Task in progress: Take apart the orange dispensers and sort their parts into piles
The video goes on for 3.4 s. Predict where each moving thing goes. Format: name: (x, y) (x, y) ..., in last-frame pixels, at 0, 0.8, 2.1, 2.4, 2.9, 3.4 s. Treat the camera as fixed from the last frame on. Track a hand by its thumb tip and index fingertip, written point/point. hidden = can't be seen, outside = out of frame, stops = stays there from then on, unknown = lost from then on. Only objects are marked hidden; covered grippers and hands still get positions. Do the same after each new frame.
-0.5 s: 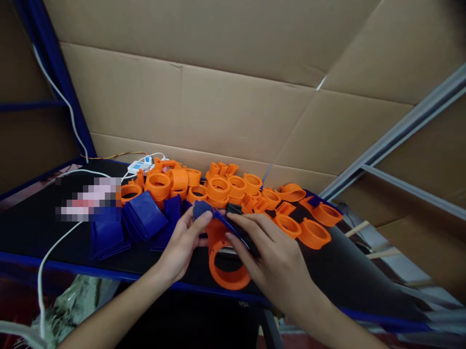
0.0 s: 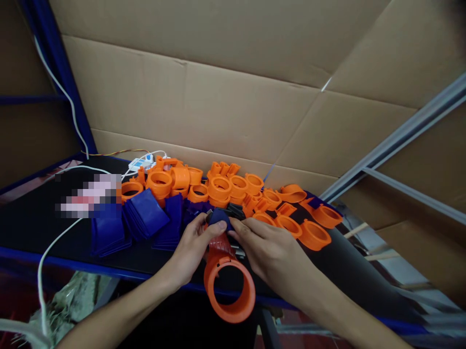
orange tape dispenser body: (229, 281) (209, 303) (204, 260) (195, 256) (195, 251) (177, 250)
flat blue plastic plate: (216, 214) (191, 196) (141, 209) stops
small blue plastic cap: (218, 218) (204, 241) (200, 205) (197, 199) (200, 201) (204, 208)
left hand: (225, 222)/(223, 220) (211, 240)/(220, 236) (189, 193)/(203, 192) (188, 192)/(191, 203) (189, 192)/(187, 200) (183, 190)/(182, 195)
right hand: (239, 236)/(227, 223) (193, 185)/(189, 178) (208, 218)/(206, 200) (205, 208)/(201, 196) (206, 207)/(201, 195) (208, 201)/(208, 199)

